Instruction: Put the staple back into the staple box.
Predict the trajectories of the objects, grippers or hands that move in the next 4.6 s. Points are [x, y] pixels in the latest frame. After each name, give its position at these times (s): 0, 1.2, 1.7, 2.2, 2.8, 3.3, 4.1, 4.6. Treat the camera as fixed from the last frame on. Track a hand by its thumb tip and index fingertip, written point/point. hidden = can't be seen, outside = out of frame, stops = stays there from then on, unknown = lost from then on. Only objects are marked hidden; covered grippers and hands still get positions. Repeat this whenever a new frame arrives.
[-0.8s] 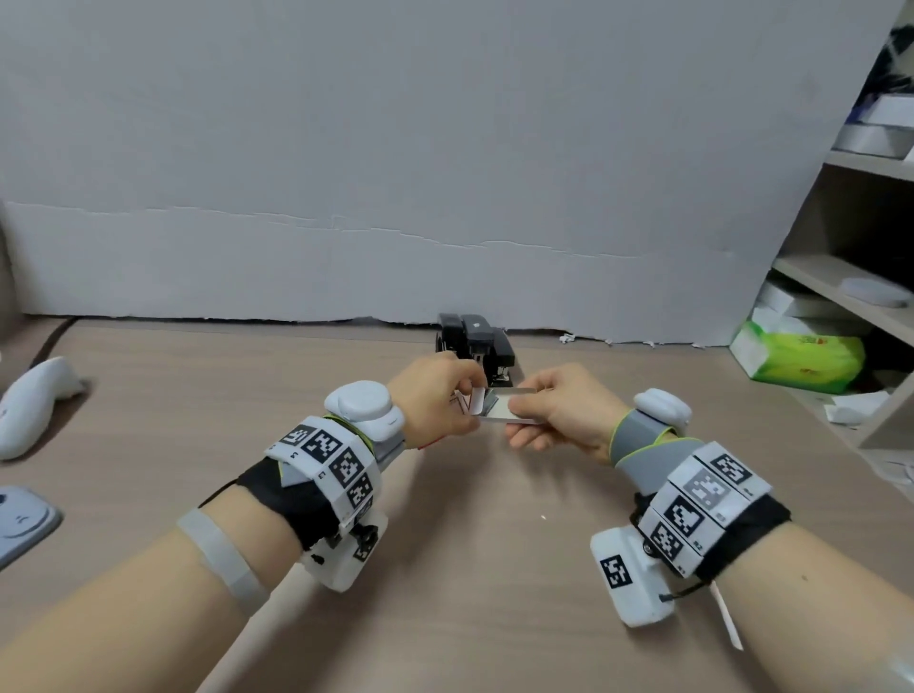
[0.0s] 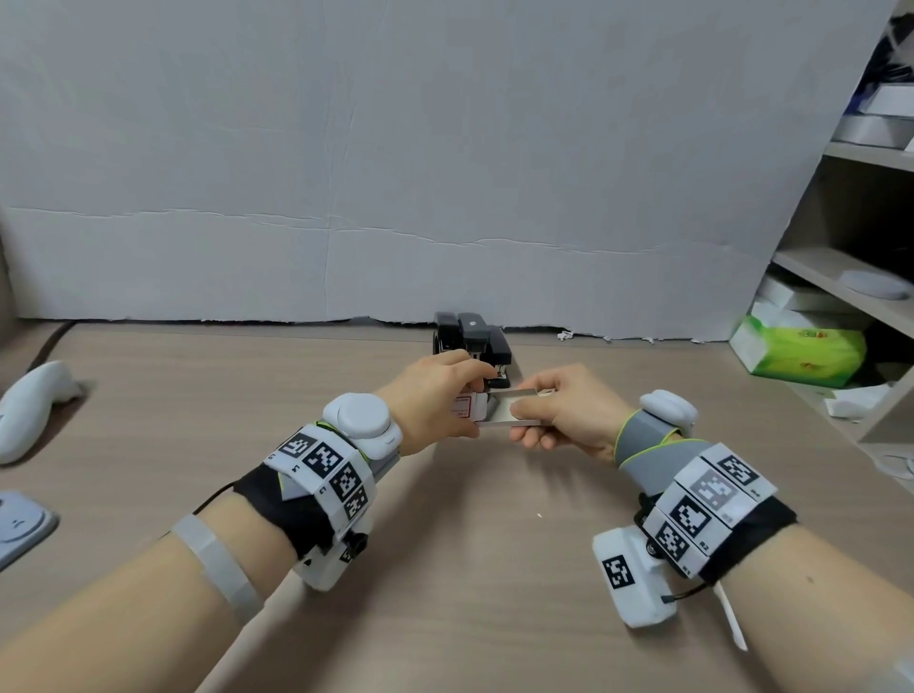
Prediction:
small white and red staple box: [476, 407] [486, 384] [455, 321] [443, 329] stops
left hand: [481, 429]/[493, 371] [514, 400]/[503, 357] [477, 341]/[477, 309] [467, 347]/[464, 314] [466, 357]/[468, 323] [466, 354]/[469, 321] [469, 345]/[468, 319] [470, 344]/[468, 313]
right hand: [516, 410]/[510, 406] [504, 382]/[500, 387] [482, 316]/[479, 321] [468, 321]/[467, 330] [468, 335]/[466, 338] [477, 334]/[475, 328] [478, 333]/[478, 334] [468, 326]/[468, 331]

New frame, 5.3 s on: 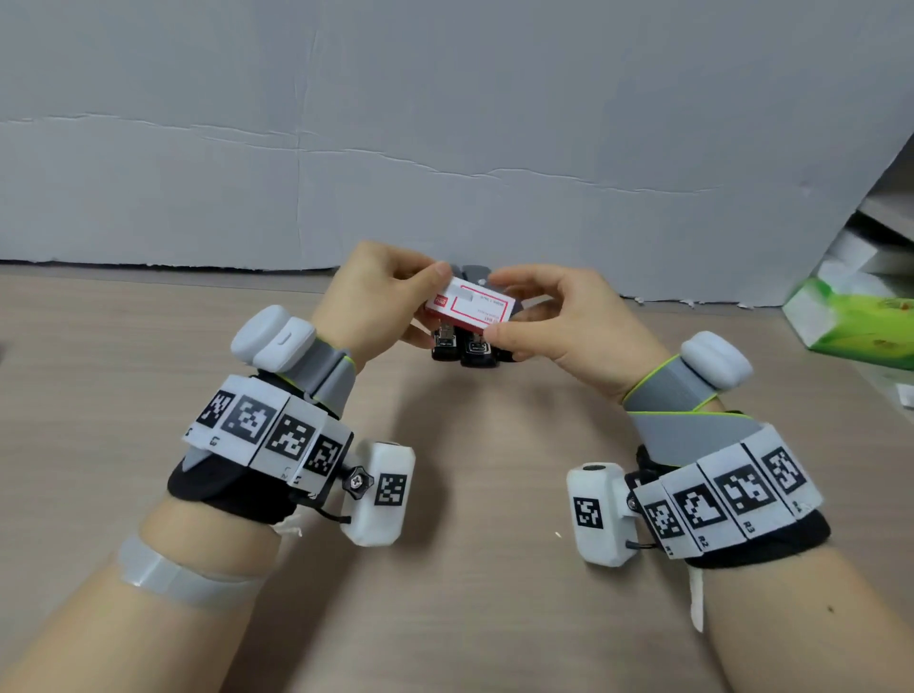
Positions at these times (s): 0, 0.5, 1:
small white and red staple box: [471, 304] [556, 343] [541, 335]
left hand: [445, 266]/[456, 288] [413, 342]/[404, 339] [411, 345]/[403, 332]
right hand: [485, 334]/[489, 289] [550, 360]/[583, 355] [516, 350]/[560, 346]

